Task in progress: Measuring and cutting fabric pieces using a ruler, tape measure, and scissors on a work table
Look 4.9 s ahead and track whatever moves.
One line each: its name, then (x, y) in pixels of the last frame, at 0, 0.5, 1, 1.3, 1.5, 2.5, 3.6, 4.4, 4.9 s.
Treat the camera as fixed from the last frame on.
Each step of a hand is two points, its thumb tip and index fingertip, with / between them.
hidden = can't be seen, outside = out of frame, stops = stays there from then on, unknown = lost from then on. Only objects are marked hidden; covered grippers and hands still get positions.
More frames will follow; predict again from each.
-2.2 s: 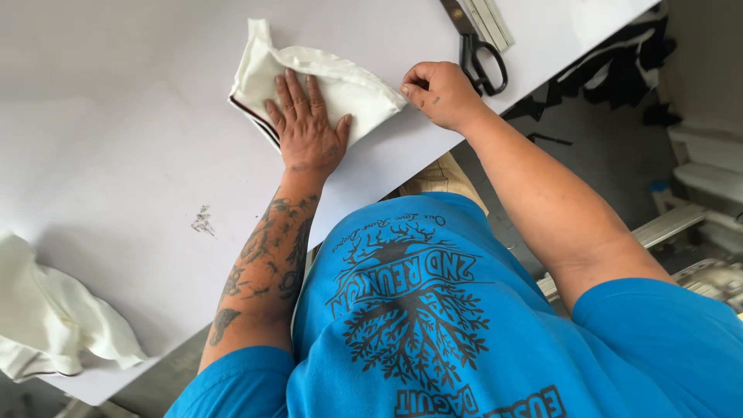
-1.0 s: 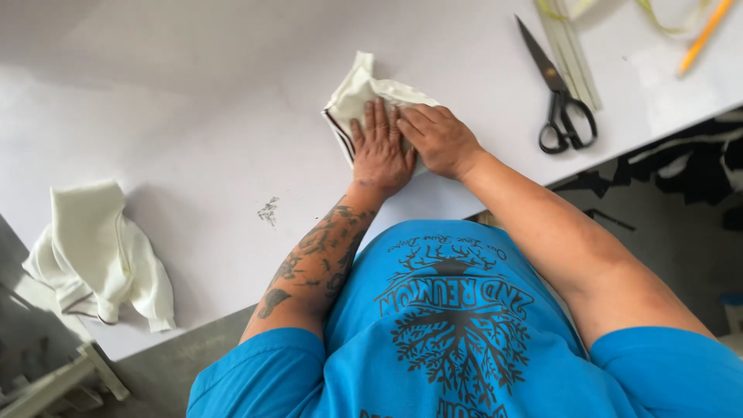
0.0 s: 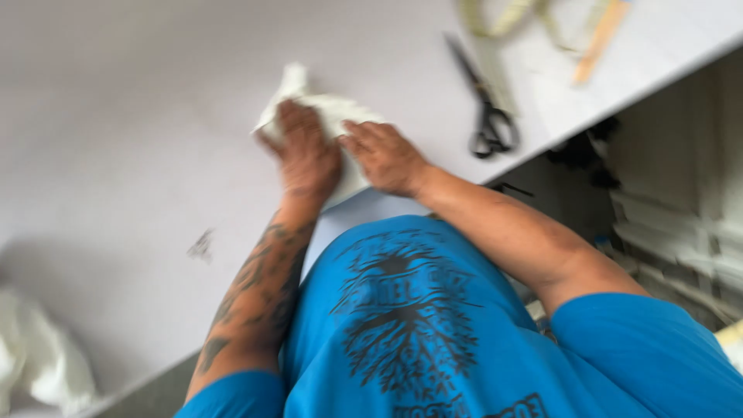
white fabric sleeve with striped cuff: (332, 120) (347, 142) (338, 169) stops
metal ruler: (490, 60) (490, 60) (490, 60) (490, 60) (489, 74) (556, 152) (314, 230) (329, 215) (334, 211)
yellow pencil: (599, 42) (599, 42) (609, 77) (495, 93) (497, 81) (577, 191) (417, 169) (469, 159) (468, 157)
left hand: (340, 143)/(309, 110) (339, 164)/(334, 148) (286, 254)/(294, 219) (309, 245)/(322, 205) (317, 242)/(325, 203) (295, 306)/(286, 269) (284, 226)/(275, 224) (293, 224)/(299, 217) (297, 221)/(303, 212)
right hand: (365, 152)/(347, 138) (576, 80)/(586, 66) (598, 92)/(596, 83) (495, 91)/(510, 72) (495, 85)/(508, 66) (574, 196)/(574, 187) (401, 165)/(403, 154) (464, 162)/(464, 160) (463, 162)/(464, 159)

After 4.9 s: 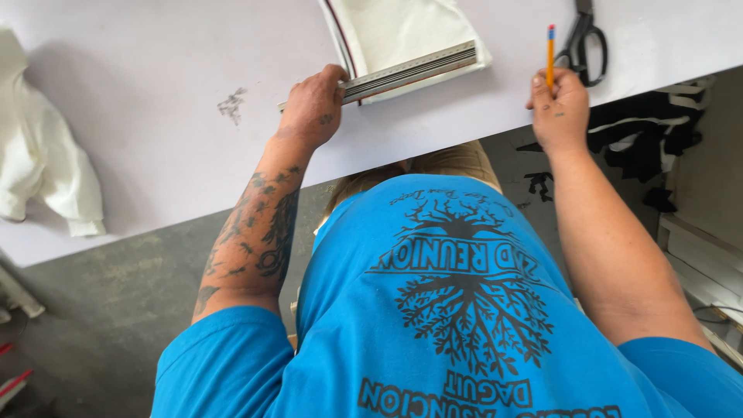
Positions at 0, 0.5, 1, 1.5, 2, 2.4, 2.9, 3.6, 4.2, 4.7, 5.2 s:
black tailor's scissors: (584, 23) (584, 23) (584, 23) (586, 22) (572, 59) (498, 136) (493, 120) (497, 111) (493, 92) (483, 83) (484, 76)
metal ruler: (381, 81) (381, 81) (236, 38) (231, 66) stops
yellow pencil: (550, 64) (555, 61) (712, 23) (736, 19) stops
left hand: (336, 89)/(345, 83) (337, 88)/(347, 84) (239, 107)/(235, 90) (383, 69)/(371, 26) (393, 65)/(379, 19) (404, 80)/(393, 30) (402, 82)/(393, 29) (402, 82)/(392, 26) (386, 76)/(399, 24) stops
right hand: (539, 75)/(540, 75) (540, 74)/(540, 75) (701, 64)/(695, 57) (576, 75)/(598, 52) (558, 103)/(564, 82) (499, 186)/(497, 166) (482, 158)/(488, 146) (491, 157)/(499, 144) (492, 140)/(499, 127) (485, 130)/(489, 111) (486, 126)/(494, 108)

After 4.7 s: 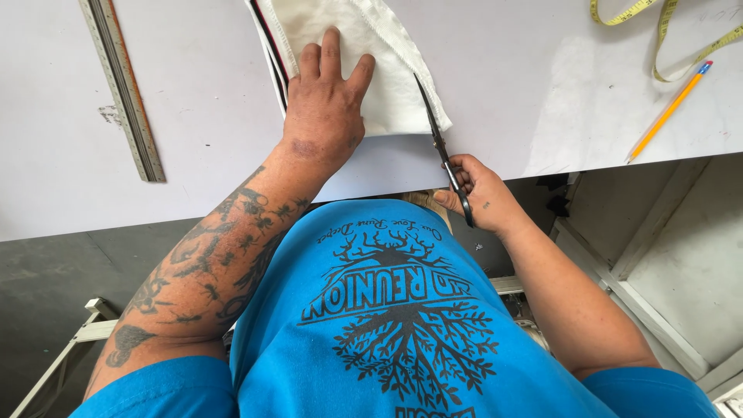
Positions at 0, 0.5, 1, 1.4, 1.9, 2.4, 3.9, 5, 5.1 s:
white fabric sleeve with striped cuff: (369, 77) (371, 79) (369, 70) (367, 72) (372, 70) (372, 73) (339, 70) (321, 60) (320, 59)
black tailor's scissors: (441, 149) (446, 142) (443, 130) (444, 128) (439, 113) (437, 101) (436, 86) (406, 63) (406, 63)
left hand: (339, 111)/(364, 58) (337, 108)/(364, 58) (338, 109)/(364, 59) (338, 107)/(364, 59) (347, 103)/(360, 54) (351, 96)/(361, 51) (284, 50)/(300, 12) (286, 52)/outside (286, 52)/outside
right hand: (434, 195)/(442, 166) (437, 189)/(447, 165) (436, 180)/(443, 145) (440, 176)/(449, 151) (430, 165)/(443, 136) (431, 160)/(440, 128) (431, 141)/(444, 111) (392, 115)/(411, 83) (393, 115)/(409, 88)

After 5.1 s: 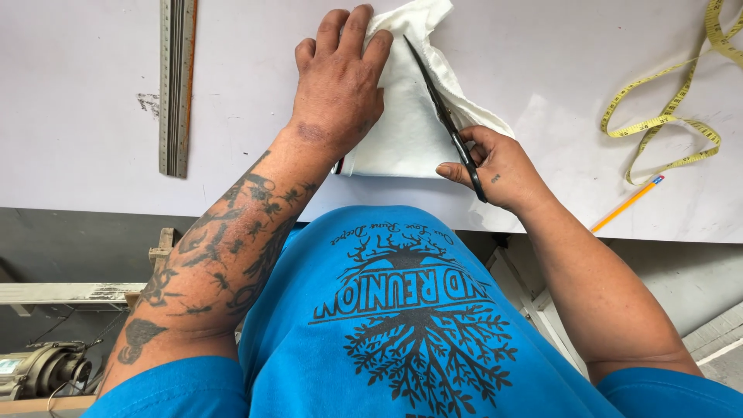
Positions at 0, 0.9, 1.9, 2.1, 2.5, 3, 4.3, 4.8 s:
white fabric sleeve with striped cuff: (396, 111) (396, 112) (527, 281) (527, 281) (427, 123) (437, 121) (437, 100) (431, 93)
black tailor's scissors: (443, 114) (425, 85) (630, 300) (609, 329) (570, 255) (538, 192) (538, 169) (538, 166)
white fabric strip: (450, 84) (450, 84) (545, 210) (483, 242) hidden hidden hidden hidden
left hand: (357, 89)/(380, 41) (368, 93)/(381, 38) (577, 286)/(650, 287) (500, 259)/(565, 225) (395, 154)/(392, 116) (425, 116)/(414, 121) (417, 120)/(433, 125) (406, 123)/(429, 125)
right hand: (439, 170)/(453, 146) (410, 146)/(430, 128) (581, 310)/(619, 283) (545, 332)/(589, 300) (522, 308)/(554, 289) (503, 212)/(525, 207) (511, 199)/(532, 182) (509, 199)/(530, 181)

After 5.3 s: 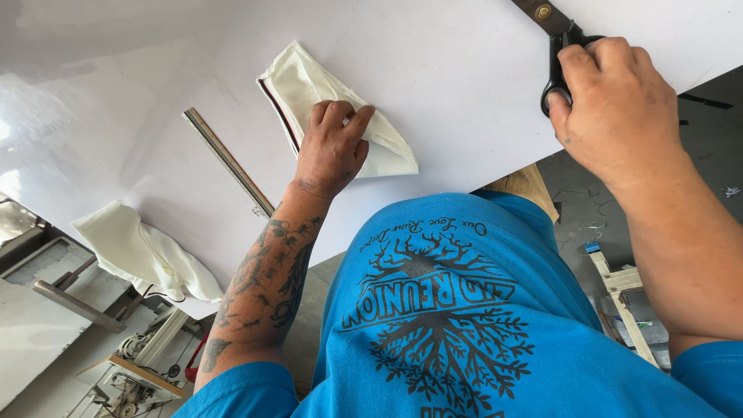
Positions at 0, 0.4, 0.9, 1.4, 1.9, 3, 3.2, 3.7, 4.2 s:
white fabric sleeve with striped cuff: (334, 102) (333, 118) (315, 118) (317, 124) (310, 123) (344, 137) stops
black tailor's scissors: (562, 33) (574, 21) stops
metal ruler: (231, 165) (231, 165) (231, 165) (231, 165) (231, 165) (225, 183) (227, 189) (214, 192) (214, 192)
left hand: (349, 136)/(367, 110) (364, 137)/(367, 122) (369, 133)/(372, 122) (356, 140)/(356, 130) (356, 139)/(331, 118) (275, 211)/(255, 195) (279, 215)/(261, 201) (279, 256)/(257, 248) (255, 249)/(242, 237)
right hand: (561, 99)/(571, 57) (420, 122)/(424, 119) (379, 163)/(382, 138) (403, 111)/(381, 106) (379, 192)/(356, 158) outside outside outside unknown

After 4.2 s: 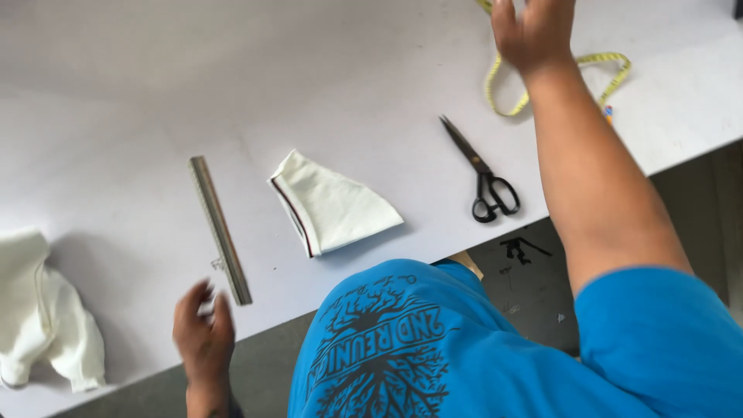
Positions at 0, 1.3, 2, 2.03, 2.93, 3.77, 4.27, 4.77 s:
white fabric sleeve with striped cuff: (331, 207) (331, 207) (331, 207) (331, 207) (331, 207) (349, 203) (327, 192) (330, 204)
yellow tape measure: hidden (395, 239) (398, 224) (399, 225) (403, 227) (411, 225) (452, 188) (503, 142)
left hand: (221, 297)/(208, 284) (319, 219)/(320, 218) (295, 158)/(291, 154) (295, 157)/(291, 154) (294, 155)/(290, 156) (339, 207)/(333, 186) (347, 235)/(333, 220) (344, 234)/(338, 217)

